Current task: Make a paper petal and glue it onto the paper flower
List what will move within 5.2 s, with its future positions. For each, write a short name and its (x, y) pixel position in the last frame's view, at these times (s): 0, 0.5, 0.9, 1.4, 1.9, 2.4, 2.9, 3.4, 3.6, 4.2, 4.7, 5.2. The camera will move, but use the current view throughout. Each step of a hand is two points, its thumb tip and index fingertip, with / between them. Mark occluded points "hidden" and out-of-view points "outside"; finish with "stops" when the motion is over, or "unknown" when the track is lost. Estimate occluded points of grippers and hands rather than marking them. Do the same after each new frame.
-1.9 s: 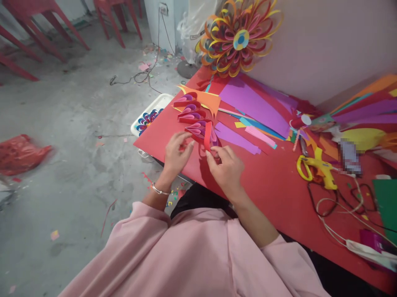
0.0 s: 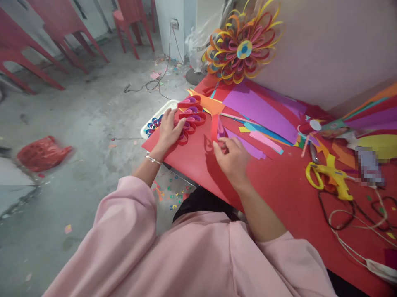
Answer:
red, purple and pink paper petal: (216, 129) (205, 95) (200, 98) (195, 99) (203, 109) (194, 107) (208, 106) (211, 108) (212, 107) (205, 111) (209, 109) (206, 104)
red, purple and pink paper petal: (182, 134) (181, 136) (176, 137) (176, 137) (177, 130) (176, 121) (168, 119) (168, 119) (168, 119) (172, 123) (172, 116) (176, 119)
red, purple and pink paper petal: (188, 128) (185, 124) (185, 124) (185, 124) (186, 124) (182, 117) (177, 116) (177, 116) (177, 116) (180, 120) (182, 116) (185, 118)
red, purple and pink paper petal: (192, 117) (192, 117) (186, 116) (184, 117) (185, 114) (183, 112) (186, 113) (186, 113) (186, 113) (187, 114) (191, 110) (193, 110)
left hand: (183, 121)/(177, 112) (184, 119)/(181, 109) (178, 114)/(178, 105) (177, 112)/(180, 106) (184, 127)/(172, 110) (183, 132)/(173, 109) (178, 105)/(179, 100) (189, 105)/(187, 105) (191, 102)/(188, 102) (167, 111)/(167, 108) (165, 96)/(173, 101) (172, 93)/(181, 97)
right hand: (215, 142)/(217, 141) (203, 107)/(204, 109) (196, 107)/(198, 111) (192, 108)/(194, 112) (201, 120)/(203, 123) (193, 116)/(194, 120) (206, 115)/(208, 118) (209, 116)/(211, 120) (209, 116)/(212, 120) (203, 117)/(206, 122) (208, 116)/(210, 121) (203, 110)/(206, 115)

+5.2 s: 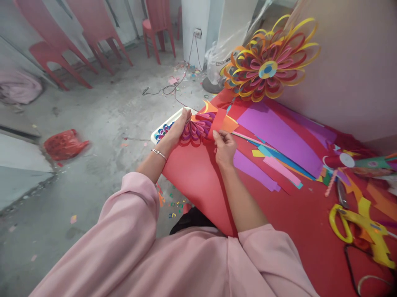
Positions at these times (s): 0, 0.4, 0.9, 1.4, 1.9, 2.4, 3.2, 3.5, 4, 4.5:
red, purple and pink paper petal: (218, 122) (235, 129) (238, 132) (234, 133) (234, 132) (234, 134) (204, 140) (199, 142) (187, 152) (168, 144)
left hand: (185, 107)/(194, 110) (173, 105)/(186, 108) (174, 104)/(189, 110) (177, 104)/(191, 112) (174, 104)/(190, 111) (176, 102)/(189, 111) (171, 101)/(185, 111) (172, 101)/(184, 111) (182, 147)/(175, 154) (150, 136)/(157, 144)
right hand: (214, 129)/(217, 132) (230, 139)/(232, 141) (233, 144)/(235, 145) (230, 145)/(232, 146) (230, 145)/(232, 147) (230, 145)/(232, 147) (204, 153)/(205, 154) (199, 155)/(199, 156) (186, 156)/(186, 156) (171, 152)/(172, 154)

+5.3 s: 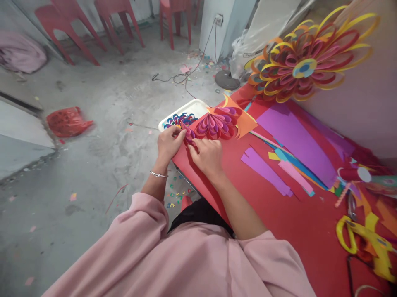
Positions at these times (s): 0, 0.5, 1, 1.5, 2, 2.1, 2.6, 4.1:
left hand: (184, 131)/(183, 134) (204, 135)/(200, 139) (288, 196)/(283, 193) (297, 203)/(293, 204) (318, 210)/(315, 211) (319, 212)/(316, 212) (312, 210)/(304, 211) (270, 178)/(272, 173)
right hand: (190, 145)/(191, 144) (222, 154)/(218, 154) (303, 197)/(293, 193) (301, 200)/(291, 196) (319, 207)/(310, 194) (319, 208)/(309, 195) (314, 207)/(305, 196) (302, 184)/(302, 179)

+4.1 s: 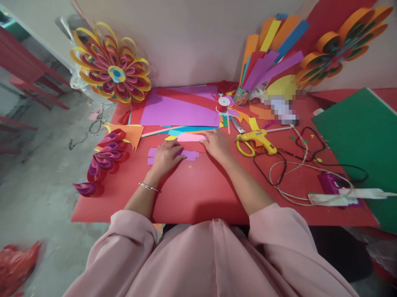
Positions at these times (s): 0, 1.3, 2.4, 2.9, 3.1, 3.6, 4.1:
red paper strip: (189, 145) (189, 146) (188, 144) (202, 165) (201, 167) (197, 169) (197, 169)
left hand: (184, 155)/(183, 150) (181, 157)/(181, 155) (182, 149)/(180, 139) (190, 170)/(190, 164) (191, 175)/(188, 167) (189, 174)/(186, 170) (184, 162)/(183, 154)
right hand: (202, 140)/(203, 136) (202, 146)/(204, 149) (199, 141)/(198, 145) (215, 160)/(215, 155) (215, 162)/(217, 156) (191, 156)/(192, 151) (193, 153)/(193, 154)

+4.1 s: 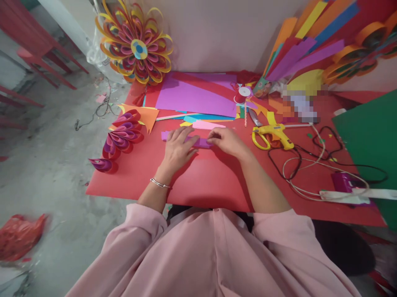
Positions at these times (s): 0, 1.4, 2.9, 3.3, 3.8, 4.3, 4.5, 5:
purple paper strip: (198, 143) (223, 154) (213, 154) stops
left hand: (199, 148)/(199, 141) (215, 157)/(215, 157) (196, 155)/(196, 153) (196, 156)/(196, 154) (196, 153)/(196, 152) (197, 150)/(197, 150) (196, 148)/(196, 148) (200, 144)/(199, 141)
right hand: (208, 141)/(209, 141) (242, 149)/(241, 148) (234, 156)/(230, 154) (234, 155)/(230, 153) (217, 129)/(218, 124) (216, 128)/(221, 128) (218, 120)/(218, 122) (216, 120)/(218, 127)

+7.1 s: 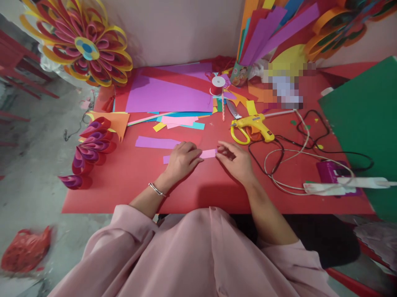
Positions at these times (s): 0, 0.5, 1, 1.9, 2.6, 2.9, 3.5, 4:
pink paper strip: (206, 153) (206, 159) (198, 159) (194, 157) (195, 158) stops
left hand: (205, 158)/(201, 154) (206, 153)/(205, 158) (193, 148)/(190, 158) (176, 159)/(177, 154) (220, 149)/(218, 152) (193, 128)/(194, 129) (208, 165)/(211, 162) (208, 164)/(211, 161)
right hand: (217, 154)/(215, 143) (212, 162)/(204, 149) (210, 158)/(204, 148) (223, 152)/(220, 144) (227, 135)/(219, 123) (232, 153)/(222, 144) (211, 165)/(212, 147) (213, 156)/(211, 141)

